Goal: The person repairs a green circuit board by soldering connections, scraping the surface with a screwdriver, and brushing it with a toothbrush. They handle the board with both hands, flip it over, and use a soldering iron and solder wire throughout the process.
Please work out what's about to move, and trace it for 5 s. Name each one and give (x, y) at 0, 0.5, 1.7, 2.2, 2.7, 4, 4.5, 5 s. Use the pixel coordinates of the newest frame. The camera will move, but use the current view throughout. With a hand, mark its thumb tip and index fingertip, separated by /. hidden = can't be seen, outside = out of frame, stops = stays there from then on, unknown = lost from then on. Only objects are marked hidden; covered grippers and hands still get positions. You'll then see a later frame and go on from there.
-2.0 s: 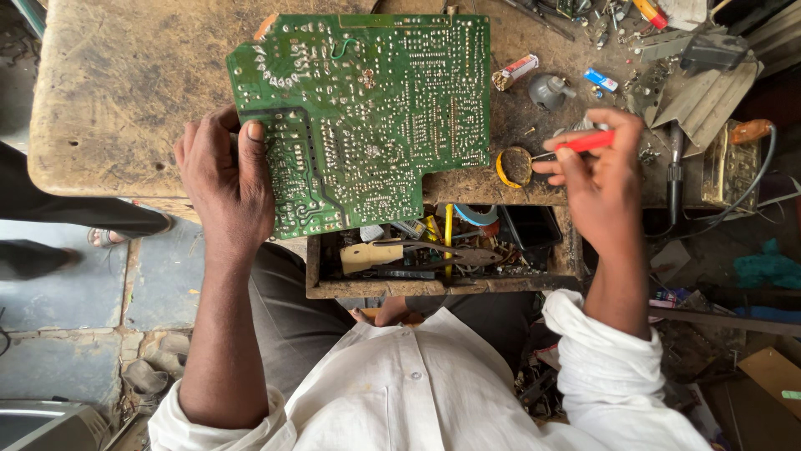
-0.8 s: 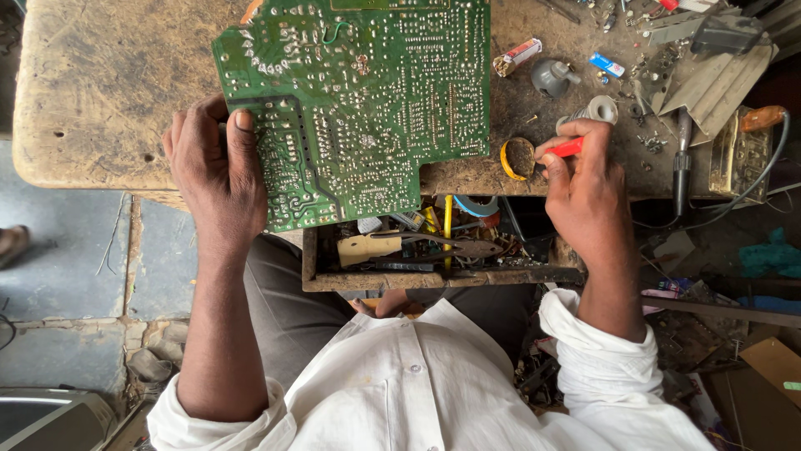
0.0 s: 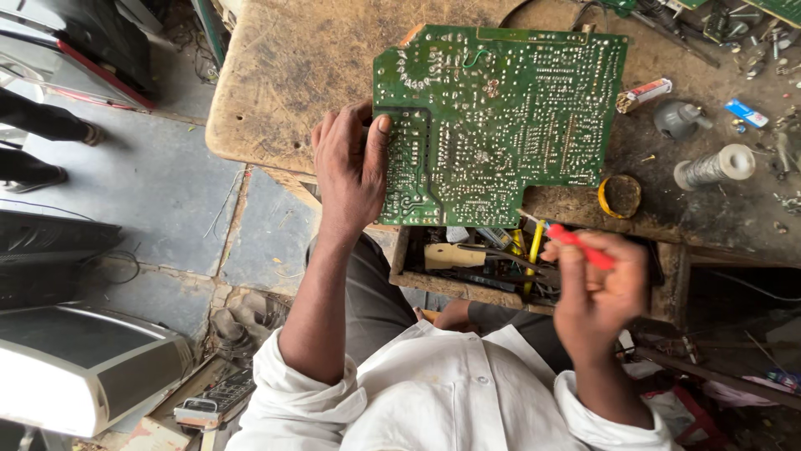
small red-handled screwdriver: (569, 239) (522, 233) (514, 235) (518, 233) (517, 233) (515, 249) (510, 250) (508, 249)
right hand: (570, 244)/(588, 231) (514, 237)/(524, 221) (507, 233)/(511, 219) (511, 233)/(519, 219) (510, 234)/(518, 220) (513, 250)/(519, 239) (509, 253)/(516, 243) (506, 254)/(514, 244)

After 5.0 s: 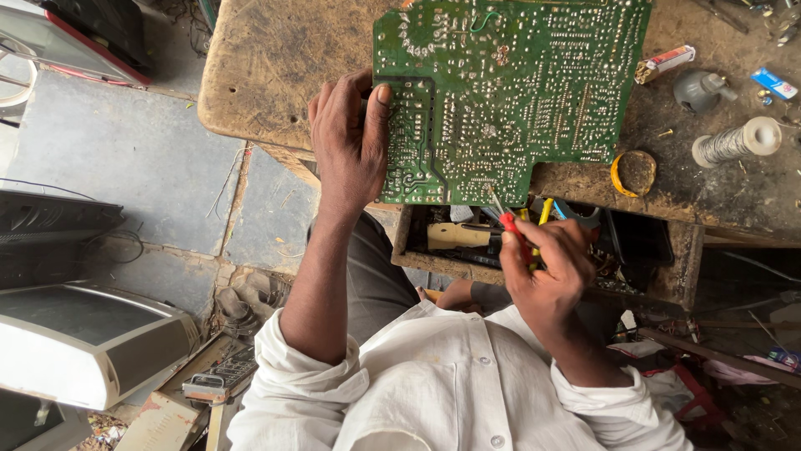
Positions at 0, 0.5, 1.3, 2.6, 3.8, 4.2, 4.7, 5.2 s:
large green circuit board with orange component side: (501, 90) (500, 90) (482, 99) (500, 92) stops
small red-handled screwdriver: (512, 227) (509, 229) (525, 245) (561, 240) stops
soldering iron with black handle: hidden hidden outside (652, 278) (591, 244) stops
left hand: (385, 90)/(381, 77) (384, 90)/(380, 75) (368, 95)/(363, 86) (401, 89)/(384, 73) stops
right hand: (511, 232)/(519, 220) (508, 234)/(519, 224) (538, 250)/(544, 236) (714, 295)/(710, 289) (634, 261)/(635, 253) stops

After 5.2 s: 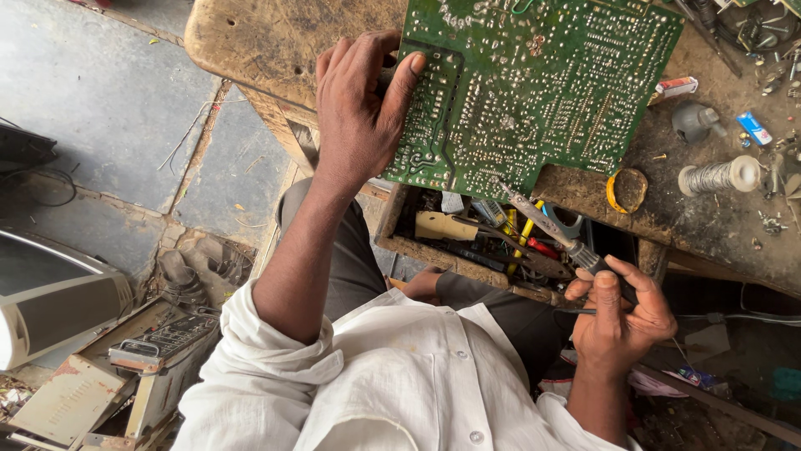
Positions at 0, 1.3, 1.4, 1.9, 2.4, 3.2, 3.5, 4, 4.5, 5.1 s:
soldering iron with black handle: (581, 253) (578, 256) (578, 256) (614, 254) (572, 237) (570, 231) (576, 228) (574, 231) (580, 231) (579, 225)
left hand: (419, 63)/(408, 43) (421, 62)/(409, 45) (420, 62)/(408, 45) (417, 59)/(406, 46) (419, 57)/(408, 44) (418, 58)/(408, 41) (418, 58)/(407, 45) (417, 57)/(406, 42) (418, 57)/(407, 40) (437, 76)/(405, 37)
right hand: (603, 273)/(605, 265) (601, 278)/(602, 268) (600, 276)/(604, 267) (638, 275)/(632, 267) (599, 257)/(599, 249) (597, 255)/(598, 247) (599, 249)/(604, 242) (599, 249)/(600, 240) (610, 251)/(606, 245) (605, 242)/(607, 236)

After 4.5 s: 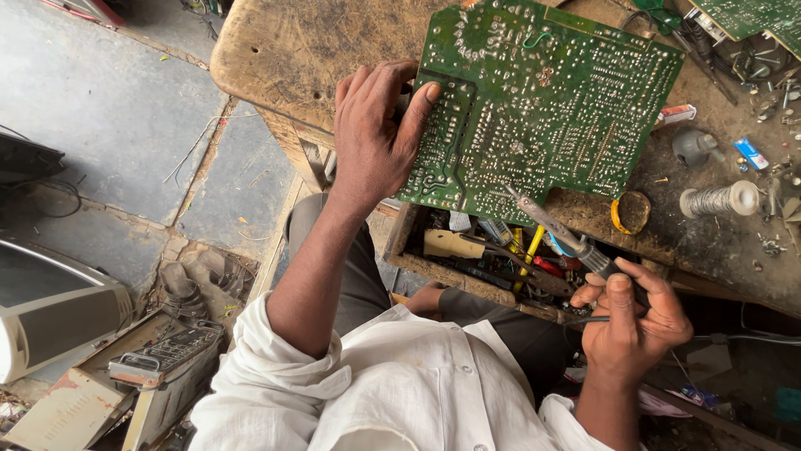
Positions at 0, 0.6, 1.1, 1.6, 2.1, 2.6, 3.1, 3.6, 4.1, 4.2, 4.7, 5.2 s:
soldering iron with black handle: (589, 256) (589, 251) (585, 251) (598, 254) (591, 252) (603, 254) (589, 249) (588, 248) (654, 246) (648, 246) (591, 224) (591, 222)
left hand: (435, 89)/(424, 72) (452, 107)/(421, 69) (449, 104)/(422, 73) (448, 102)/(422, 73) (448, 101)/(422, 72) (447, 103)/(422, 74) (448, 103)/(422, 72) (443, 100)/(421, 74) stops
right hand: (618, 275)/(613, 269) (612, 266)/(614, 260) (607, 268)/(610, 258) (626, 272)/(622, 266) (618, 271)/(613, 264) (631, 273)/(625, 267) (615, 267)/(618, 255) (614, 263)/(615, 255) (687, 270)/(678, 263) (680, 267)/(674, 260) (625, 240)/(623, 235) (623, 237)/(621, 231)

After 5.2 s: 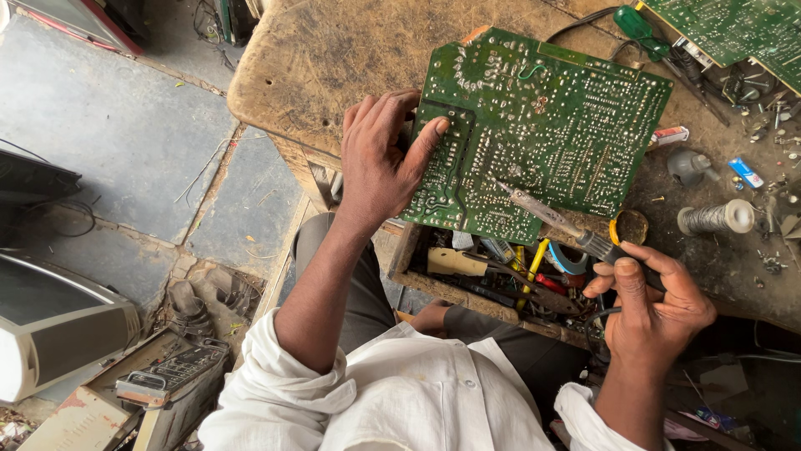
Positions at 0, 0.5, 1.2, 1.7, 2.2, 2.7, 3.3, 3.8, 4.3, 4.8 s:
large green circuit board with orange component side: (531, 134) (531, 135) (532, 135) (532, 135) (532, 134) (534, 138) (527, 145) (499, 144) (494, 142) (520, 142)
soldering iron with black handle: (592, 243) (591, 243) (592, 243) (592, 242) (597, 240) (582, 234) (558, 239) outside outside (791, 305)
left hand: (447, 124)/(426, 99) (448, 125)/(427, 100) (447, 125)/(427, 99) (448, 126)/(426, 99) (447, 124)/(427, 100) (443, 122)/(424, 98) (436, 120)/(419, 98) (406, 122)/(395, 112) (400, 120)/(397, 119) (426, 122)/(414, 105)
right hand: (624, 258)/(622, 252) (621, 258)/(621, 250) (621, 256)/(619, 250) (624, 258)/(622, 252) (627, 250)/(627, 244) (615, 248)/(613, 234) (598, 251)/(589, 239) outside outside (774, 329)/outside

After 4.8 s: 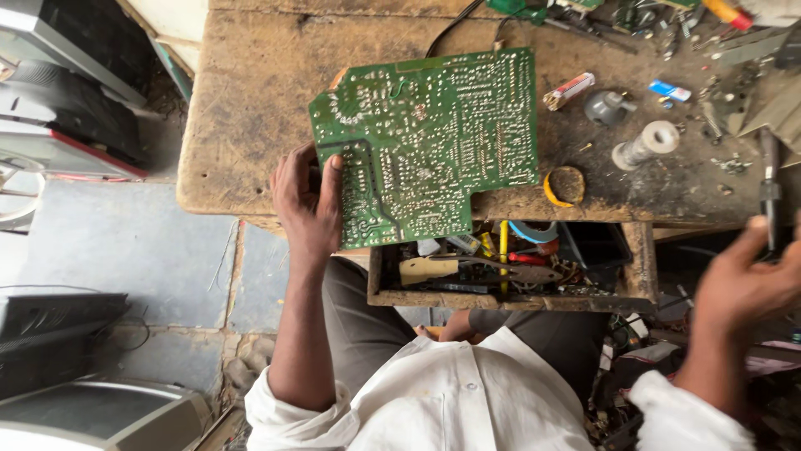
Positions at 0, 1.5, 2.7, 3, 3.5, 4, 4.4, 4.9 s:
large green circuit board with orange component side: (428, 143) (422, 139) (477, 18) (476, 17) (480, 12) (477, 13) (474, 17) (474, 20)
left hand: (338, 158)/(325, 146) (337, 188)/(263, 127) (417, 119)/(357, 40) (410, 122)/(357, 47) (410, 121)/(358, 47) (408, 119)/(356, 47) stops
right hand: (759, 225)/(792, 216) (568, 161)/(572, 148) (629, 30)/(624, 14) (628, 29)/(623, 12) (627, 29)/(622, 13) (626, 33)/(623, 15) (625, 39)/(623, 19) (623, 42)/(623, 22)

